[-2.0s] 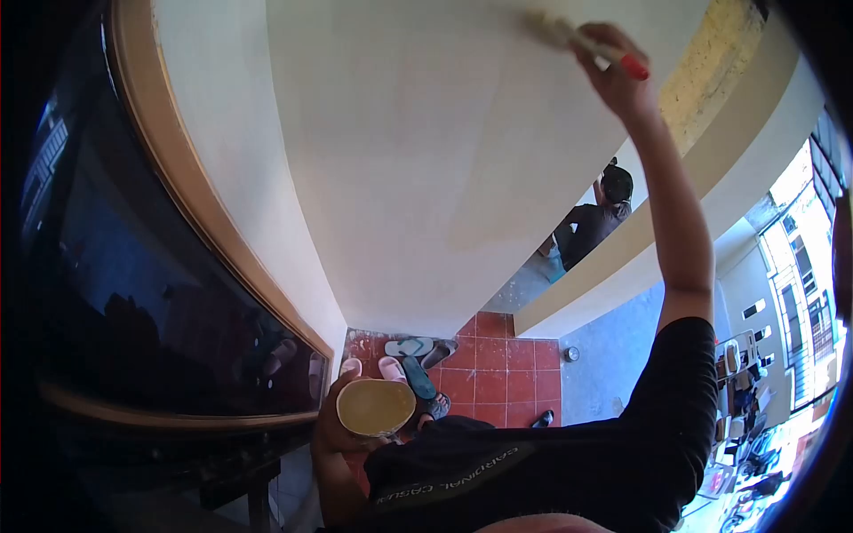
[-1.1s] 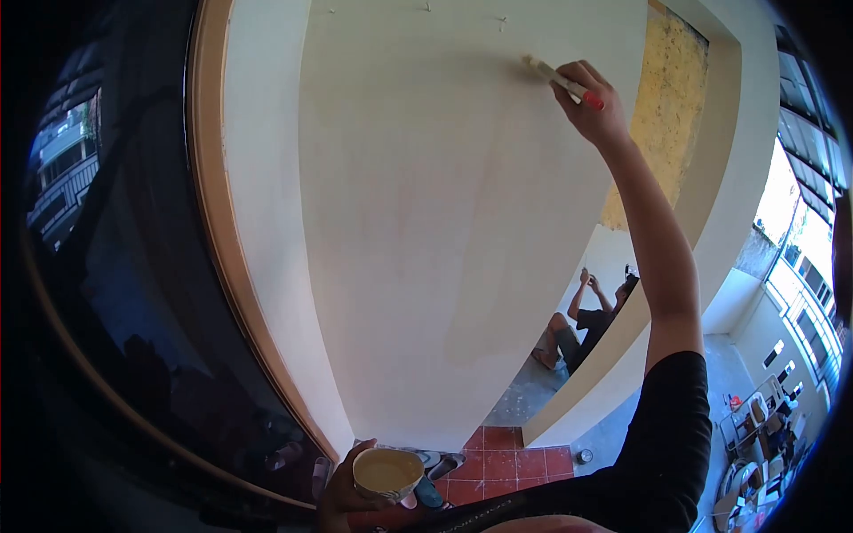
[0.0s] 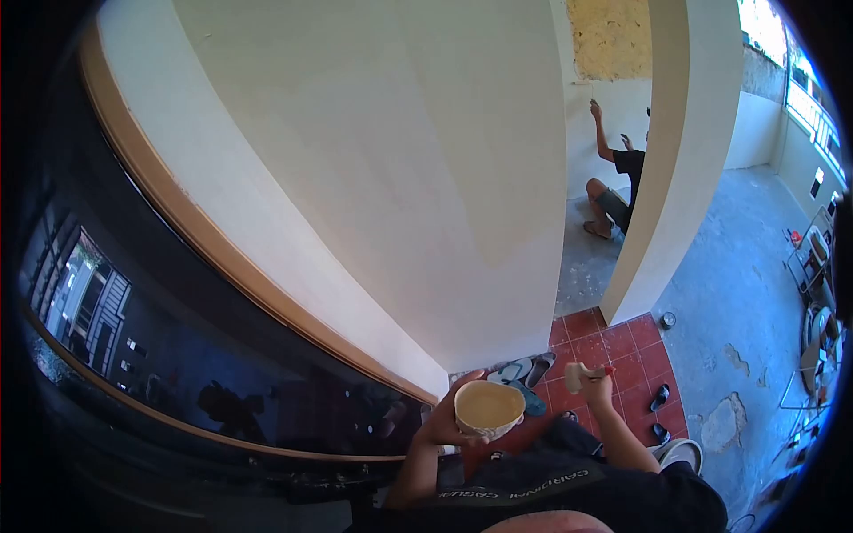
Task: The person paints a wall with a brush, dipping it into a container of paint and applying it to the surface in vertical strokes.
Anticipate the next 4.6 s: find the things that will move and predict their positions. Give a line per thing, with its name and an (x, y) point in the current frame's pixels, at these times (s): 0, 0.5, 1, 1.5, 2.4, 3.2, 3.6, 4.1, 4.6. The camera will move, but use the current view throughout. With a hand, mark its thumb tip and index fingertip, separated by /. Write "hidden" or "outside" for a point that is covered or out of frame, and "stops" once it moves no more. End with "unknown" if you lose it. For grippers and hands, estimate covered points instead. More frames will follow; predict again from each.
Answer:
paintbrush with red-tipped handle: (586, 376) (586, 373) (610, 361) (627, 352) (626, 348) (589, 332) (566, 280) (468, 330) (472, 334)
cream plastic paint cup: (489, 410) (571, 406) hidden hidden (624, 370) (544, 340) (495, 342) (458, 347) (461, 345)
left hand: (479, 445)/(477, 373) (577, 439)/(552, 377) unknown
right hand: (580, 374)/(586, 373) (575, 380)/(578, 378) (603, 363)/(602, 361) (617, 358)/(611, 358) (616, 352)/(614, 353) (592, 331)/(593, 328) (577, 282)/(571, 272) (470, 336)/(460, 326) (472, 343)/(461, 332)

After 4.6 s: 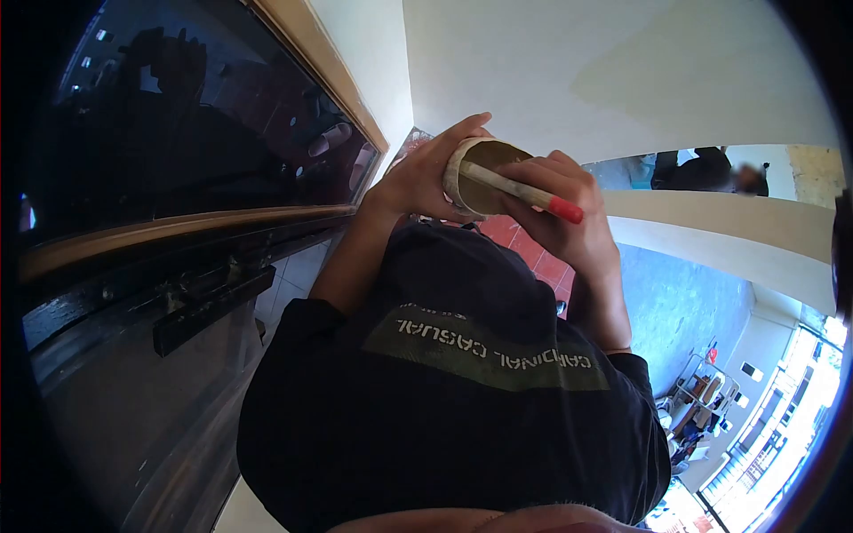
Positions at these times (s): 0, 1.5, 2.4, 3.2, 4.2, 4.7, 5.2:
paintbrush with red-tipped handle: (520, 191) (552, 277) (557, 328) (584, 397) (603, 410) (609, 403) (628, 354)
cream plastic paint cup: (486, 177) (510, 246) (523, 298) (563, 371) (593, 376) (587, 351) (595, 309)
left hand: (480, 224)/(489, 115) (491, 280)/(519, 197) (496, 326)/(545, 263) (536, 388)/(589, 350) (563, 390)/(619, 361) (556, 369)/(611, 330) (568, 338)/(622, 280)
right hand: (509, 200)/(510, 175) (547, 284)/(557, 264) (543, 328)/(554, 311) (575, 396)/(586, 389) (594, 404)/(609, 401) (596, 398)/(613, 397) (624, 365)/(635, 351)

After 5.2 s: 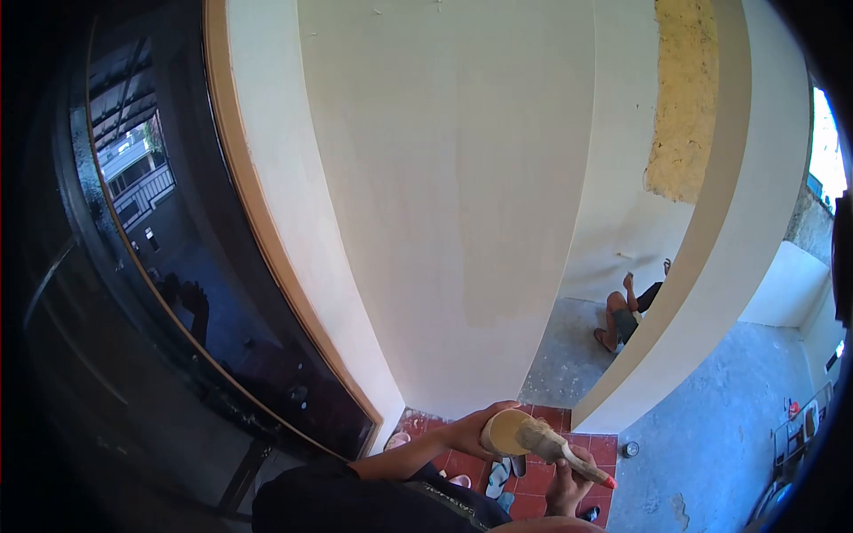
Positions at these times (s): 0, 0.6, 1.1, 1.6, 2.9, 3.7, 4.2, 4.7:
paintbrush with red-tipped handle: (562, 452) (499, 377) (462, 364) (492, 398) (518, 441) (496, 360) (478, 67) (430, 118)
cream plastic paint cup: (508, 433) (452, 371) (425, 362) (450, 390) (472, 436) (431, 386) (396, 361) hidden
left hand: (498, 464)/(519, 404) (443, 397)/(460, 346) (418, 387)/(431, 338) (444, 418)/(456, 363) (467, 465)/(469, 403) (429, 415)/(417, 355) (396, 389)/(385, 334) unknown
right hand: (561, 460)/(572, 448) (506, 381)/(512, 380) (470, 367)/(476, 366) (497, 400)/(504, 398) (528, 444)/(529, 439) (508, 356)/(496, 348) (471, 69)/(479, 54) (440, 122)/(422, 113)

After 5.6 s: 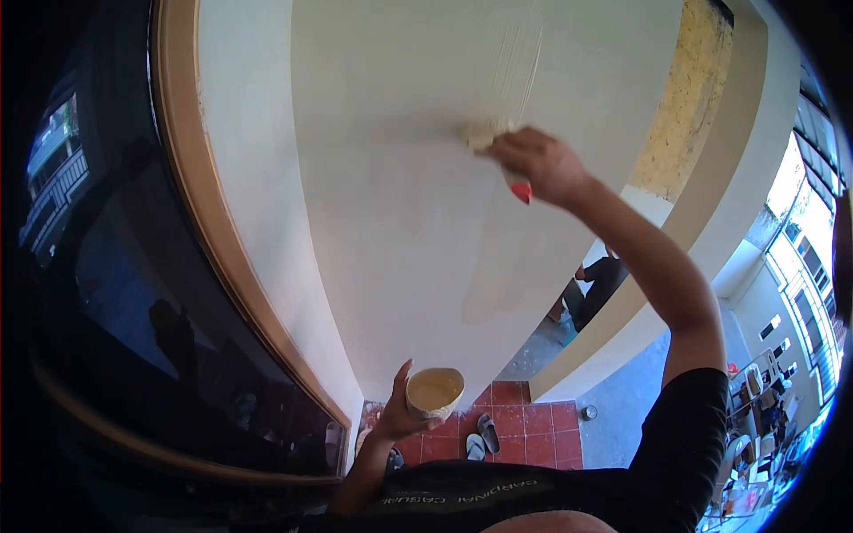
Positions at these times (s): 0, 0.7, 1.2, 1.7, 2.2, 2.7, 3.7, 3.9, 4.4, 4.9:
paintbrush with red-tipped handle: (500, 153) (512, 93) (526, 45) (504, 186) (483, 217) (510, 151) (472, 267) (485, 314) (564, 272) (507, 305)
cream plastic paint cup: hidden (429, 393) (429, 391) (429, 390) (431, 389) (431, 387) (428, 386) (416, 389) (442, 397) (449, 349)
right hand: (507, 171)/(491, 151) (522, 107)/(503, 85) (521, 51)/(519, 37) (512, 200)/(494, 181) (488, 232)/(474, 218) (494, 127)/(493, 114) (478, 279)/(463, 265) (479, 313)/(482, 302) (570, 263)/(565, 274) (563, 36)/(567, 44)

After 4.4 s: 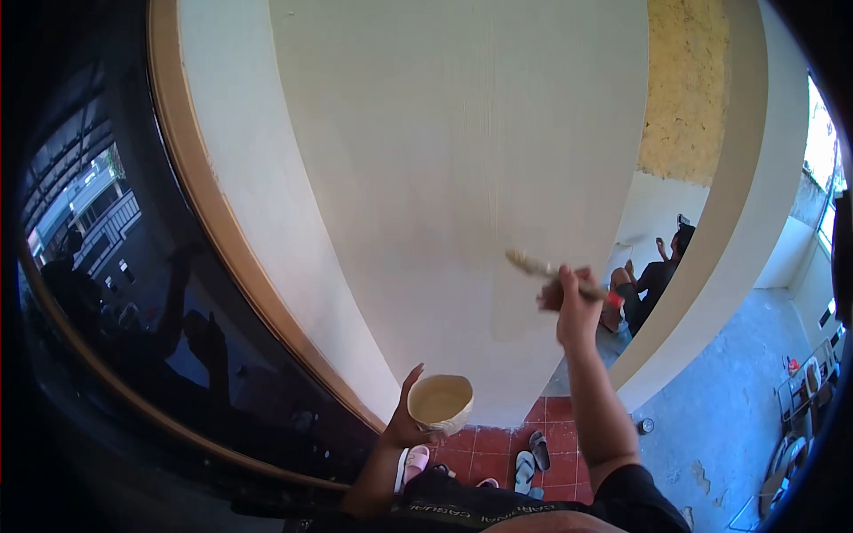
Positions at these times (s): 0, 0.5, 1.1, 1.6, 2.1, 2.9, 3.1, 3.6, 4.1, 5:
paintbrush with red-tipped handle: (561, 277) (515, 316) (476, 345) (489, 298) (487, 339) (481, 348) (481, 342) (481, 360) (488, 352) (488, 296)
cream plastic paint cup: (440, 404) (451, 359) (378, 340) (387, 347) (385, 338) (391, 341) (390, 341) (396, 350) (397, 354) (394, 357)
left hand: (448, 439)/(421, 366) (442, 394)/(447, 319) (364, 379)/(382, 291) (375, 384)/(392, 297) (372, 367)/(391, 292) (374, 373)/(403, 308) (374, 375)/(402, 309) (381, 382)/(407, 318) (379, 385)/(409, 320) (377, 390)/(409, 325)
right hand: (564, 267)/(564, 280) (484, 40)/(493, 46) (474, 339)/(476, 344) (481, 294)/(493, 298) (483, 333)/(485, 336) (477, 343)/(479, 346) (474, 342)/(480, 343) (475, 354)/(480, 357) (483, 345)/(486, 347) (484, 285)/(488, 289)

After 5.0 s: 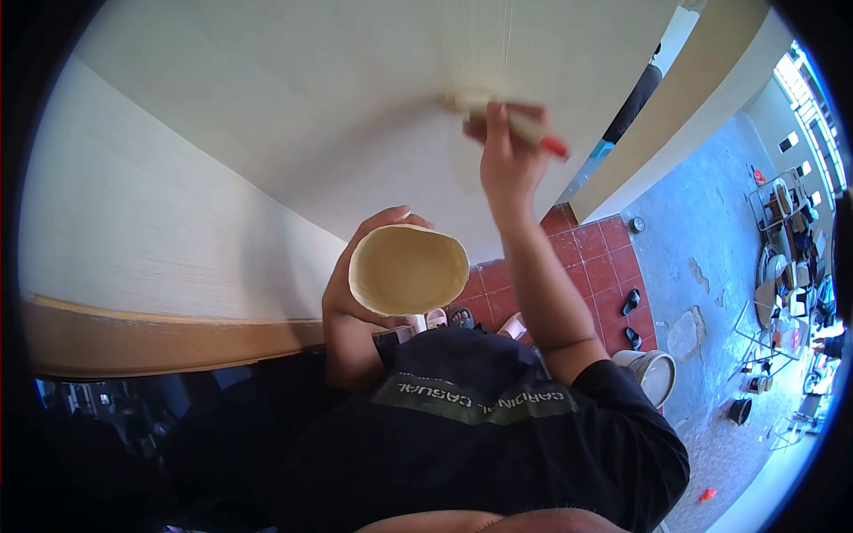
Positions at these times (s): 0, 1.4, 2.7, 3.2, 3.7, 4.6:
paintbrush with red-tipped handle: (507, 119) hidden hidden (453, 11) (438, 46) (443, 58)
cream plastic paint cup: (408, 270) (425, 259) (435, 267) (439, 290) (451, 301) (464, 338)
left hand: (408, 332)/(405, 208) (436, 325)/(402, 205) (460, 335)/(401, 216) (461, 355)/(400, 231) (471, 363)/(410, 245) (490, 384)/(424, 303)

